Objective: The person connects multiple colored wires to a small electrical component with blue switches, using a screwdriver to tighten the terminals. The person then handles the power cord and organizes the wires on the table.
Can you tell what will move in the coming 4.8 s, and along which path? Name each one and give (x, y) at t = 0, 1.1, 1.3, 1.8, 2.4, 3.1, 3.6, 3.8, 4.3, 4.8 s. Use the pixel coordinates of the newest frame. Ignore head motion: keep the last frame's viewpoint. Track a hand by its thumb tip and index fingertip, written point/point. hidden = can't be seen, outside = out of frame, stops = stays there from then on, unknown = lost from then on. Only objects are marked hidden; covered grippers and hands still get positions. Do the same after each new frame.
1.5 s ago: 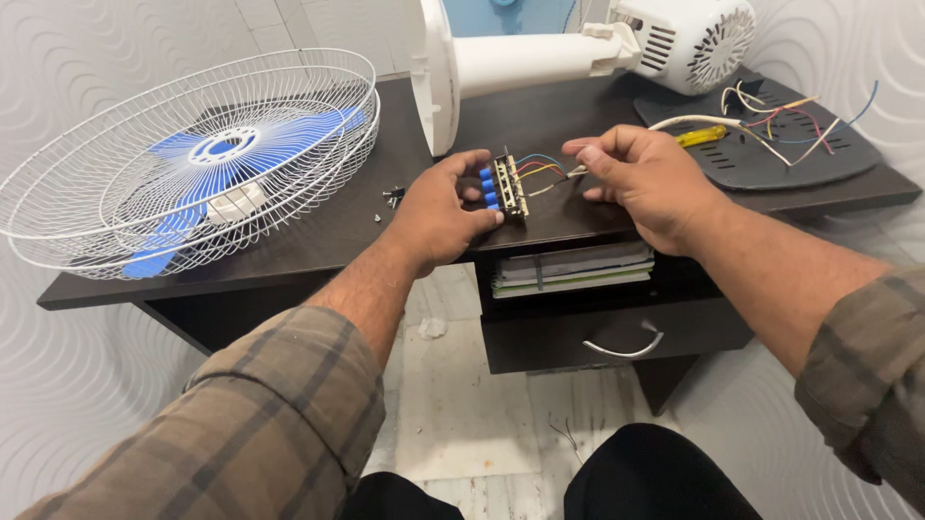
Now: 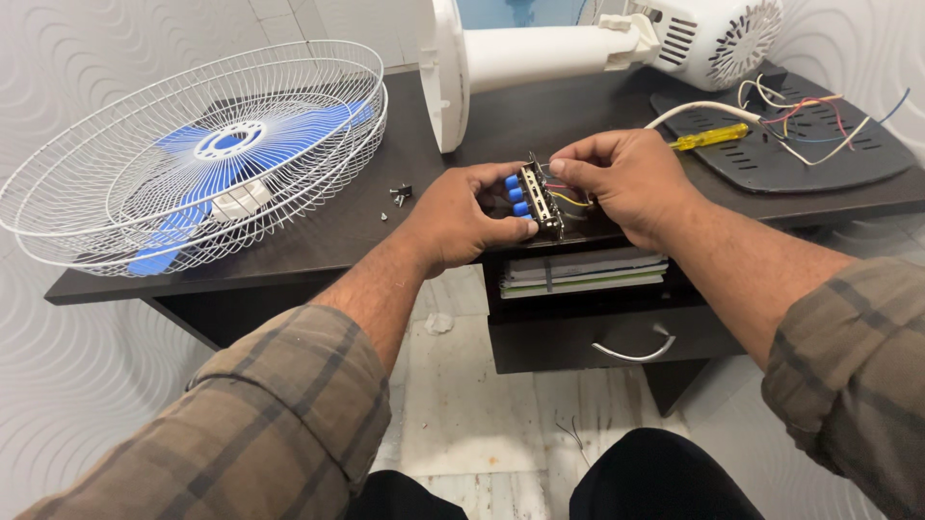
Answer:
switch block with blue buttons: (536, 201) (529, 189) (527, 188) (529, 197) (516, 202) (514, 220) (514, 220) (514, 220) (507, 212) (509, 209)
white cable with colored wires: (691, 105) (699, 107) (698, 108) (699, 105) (697, 109) (703, 113) (589, 175) (611, 164) (766, 98) (763, 99)
left hand: (532, 233)/(530, 173) (527, 205)/(517, 184) (534, 199)/(525, 194) (523, 183)/(526, 188) (507, 164)/(508, 192) (544, 159)/(536, 157) (538, 139)/(532, 133) (540, 136)/(527, 138) (522, 143)/(519, 166) (536, 148)/(530, 149)
right hand: (555, 167)/(552, 169) (541, 185)/(544, 179) (537, 190)/(539, 182) (542, 185)/(541, 182) (545, 179)/(542, 177) (560, 161)/(554, 161) (547, 153)/(547, 136) (562, 151)/(559, 135) (557, 155)/(563, 143) (553, 155)/(561, 140)

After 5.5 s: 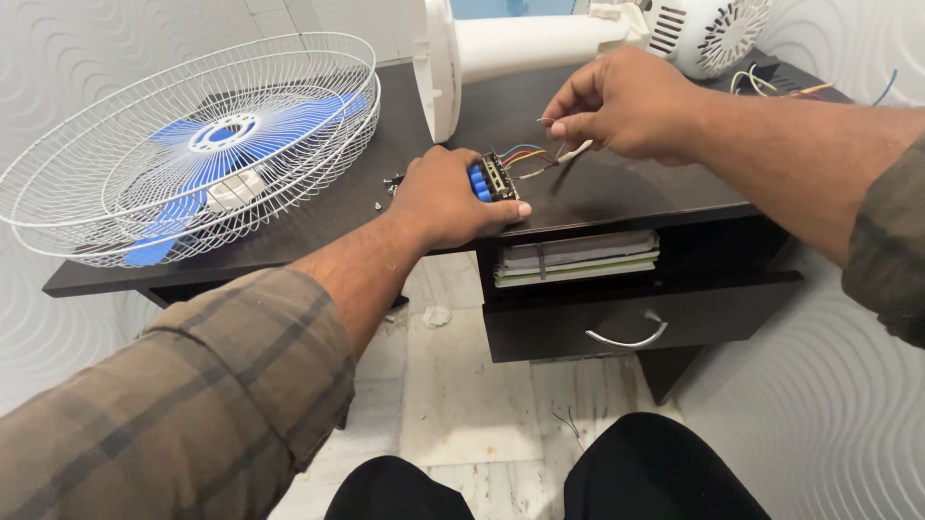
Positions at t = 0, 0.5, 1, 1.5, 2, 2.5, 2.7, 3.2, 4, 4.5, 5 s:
switch block with blue buttons: (493, 179) (498, 163) (505, 167) (502, 169) (503, 171) (504, 171) (505, 168) (506, 172) (516, 179) (522, 203) (519, 196)
white cable with colored wires: (578, 149) (689, 101) (681, 94) (680, 107) (679, 107) (677, 108) (680, 105) (683, 103) (686, 97) stops
left hand: (518, 220)/(479, 188) (517, 217)/(487, 131) (529, 217)/(489, 150) (523, 220)/(483, 145) (526, 219)/(484, 144) (526, 221)/(485, 143) (527, 219)/(486, 144) (526, 223)/(496, 148) (529, 206)/(507, 155) (510, 175)/(501, 187) (498, 159)/(497, 183)
right hand: (557, 133)/(551, 129) (540, 150)/(537, 140) (536, 147)/(535, 145) (524, 142)/(526, 142) (519, 147)/(522, 143) (519, 144)/(526, 141) (519, 145)/(526, 140) (526, 153)/(526, 144) (533, 165)/(520, 156) stops

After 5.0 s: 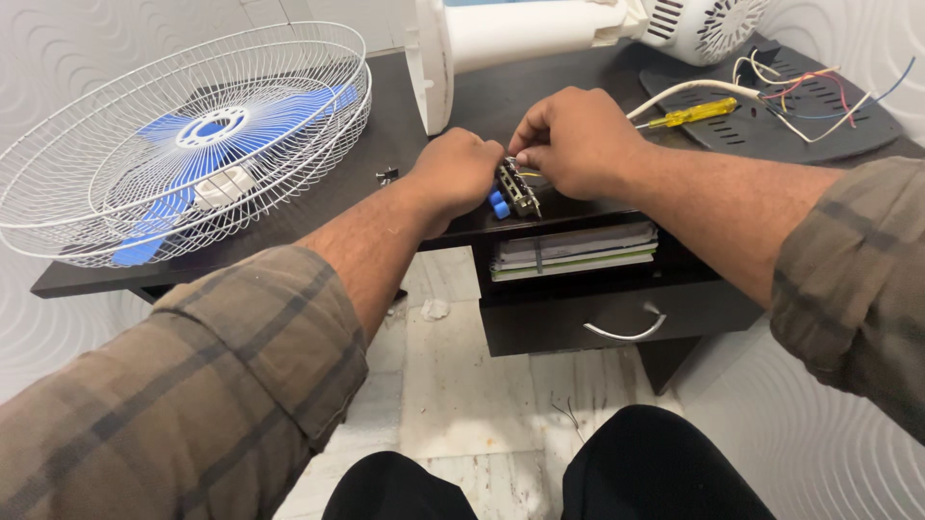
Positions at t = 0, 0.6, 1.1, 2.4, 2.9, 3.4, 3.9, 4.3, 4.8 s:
switch block with blue buttons: (513, 191) (512, 193) (512, 195) (526, 193) (526, 193) (526, 194) (525, 197) (528, 200) (533, 188)
white cable with colored wires: (682, 85) (681, 86) (688, 84) (702, 86) (706, 89) (714, 89) (703, 92) (705, 93) (723, 92)
left hand: (493, 154)/(492, 178) (502, 162)/(509, 174) (511, 160)/(511, 173) (520, 177)/(512, 167) (520, 178)/(509, 168) (521, 178)/(507, 165) (519, 182)/(500, 171) (522, 185)/(500, 172) (539, 211)/(493, 151)
right hand: (523, 161)/(518, 155) (521, 166)/(519, 158) (520, 164)/(516, 152) (534, 155)/(539, 135) (531, 162)/(540, 163) (534, 160)/(540, 174) (531, 165)/(536, 178) (533, 165)/(540, 179) (564, 131)/(556, 145)

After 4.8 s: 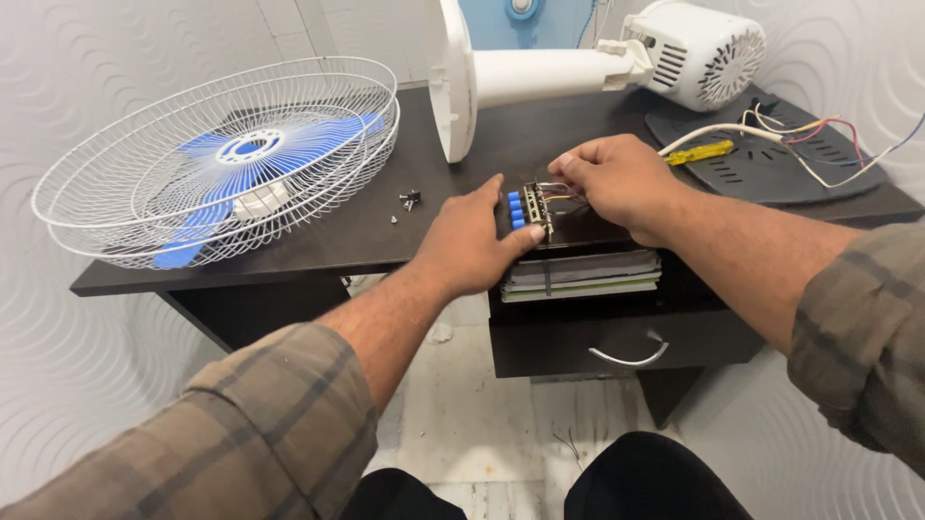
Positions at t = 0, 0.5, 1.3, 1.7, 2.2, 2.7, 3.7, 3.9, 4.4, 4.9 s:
switch block with blue buttons: (530, 211) (555, 218) (470, 225) (446, 210) (444, 210) (445, 208) (450, 200) (440, 203) (476, 183) (466, 170)
white cable with colored wires: (705, 129) (725, 144) (613, 165) (596, 163) (596, 163) (610, 155) (591, 130) (598, 158) (624, 169) (614, 168)
left hand: (536, 233)/(494, 176) (541, 262)/(506, 212) (470, 244)/(460, 207) (477, 256)/(469, 199) (489, 258)/(468, 216) (490, 259)/(467, 217) (495, 263)/(471, 217) (477, 252)/(463, 220) (490, 236)/(484, 208) (552, 250)/(548, 169)
right hand: (560, 160)/(552, 172) (629, 211)/(637, 180) (599, 264)/(591, 223) (647, 209)/(658, 174) (698, 195)/(704, 149) (708, 171)/(724, 160) (657, 102)/(656, 122) (668, 124)/(657, 144) (725, 138)/(712, 154) (671, 150)/(647, 163)

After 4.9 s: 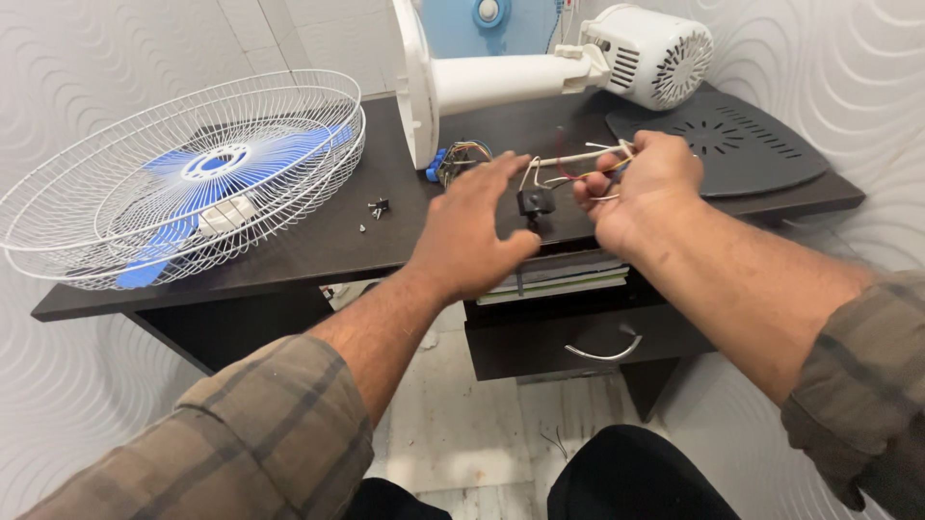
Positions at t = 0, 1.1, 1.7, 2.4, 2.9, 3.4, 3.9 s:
switch block with blue buttons: (441, 166) (441, 166) (447, 162) (512, 142) (530, 136) (608, 83) (703, 123)
white cable with colored wires: (585, 156) (527, 161) (570, 188) (552, 203) (548, 210) (580, 191) (616, 191)
left hand: (527, 240)/(521, 159) (520, 205)/(517, 195) (444, 214)/(449, 209) (414, 231)/(415, 225) (401, 242)/(407, 239) (421, 234)/(428, 234) (462, 245)/(454, 179)
right hand: (641, 137)/(618, 151) (542, 160)/(536, 173) (574, 153)/(571, 171) (573, 169)/(570, 180) (580, 154)/(578, 164) (624, 132)/(626, 126) (680, 156)/(679, 156)

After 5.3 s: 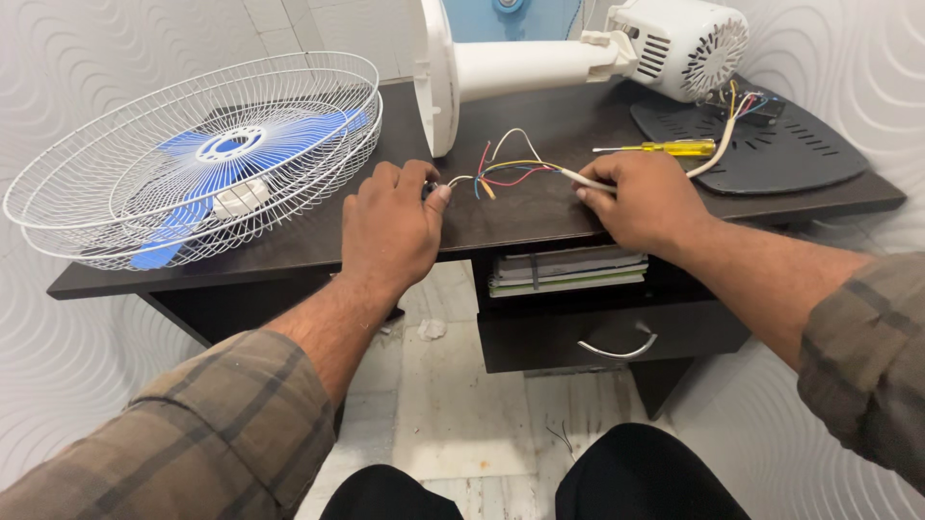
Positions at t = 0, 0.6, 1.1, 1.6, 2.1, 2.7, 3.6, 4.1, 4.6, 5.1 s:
switch block with blue buttons: (746, 105) (746, 105) (737, 101) (725, 101) stops
white cable with colored wires: (593, 183) (606, 191) (648, 190) (650, 193) (630, 155) (624, 155) (613, 207) (662, 179) (652, 176) (649, 171)
left hand: (447, 196)/(435, 182) (537, 216)/(550, 162) (558, 219)/(579, 183) (549, 197)/(570, 194) (517, 170)/(541, 172) (499, 181)/(530, 179) (488, 222)/(487, 157) (503, 209)/(504, 190) (517, 206)/(514, 212) (513, 207)/(509, 213)
right hand: (582, 197)/(581, 186) (606, 166)/(627, 159) (708, 127)/(719, 135) (719, 112)/(715, 124) (731, 105)/(726, 112) (732, 106)/(731, 109) (697, 98)/(723, 95) (534, 219)/(541, 209) (534, 212)/(540, 207) (529, 213)/(536, 206)

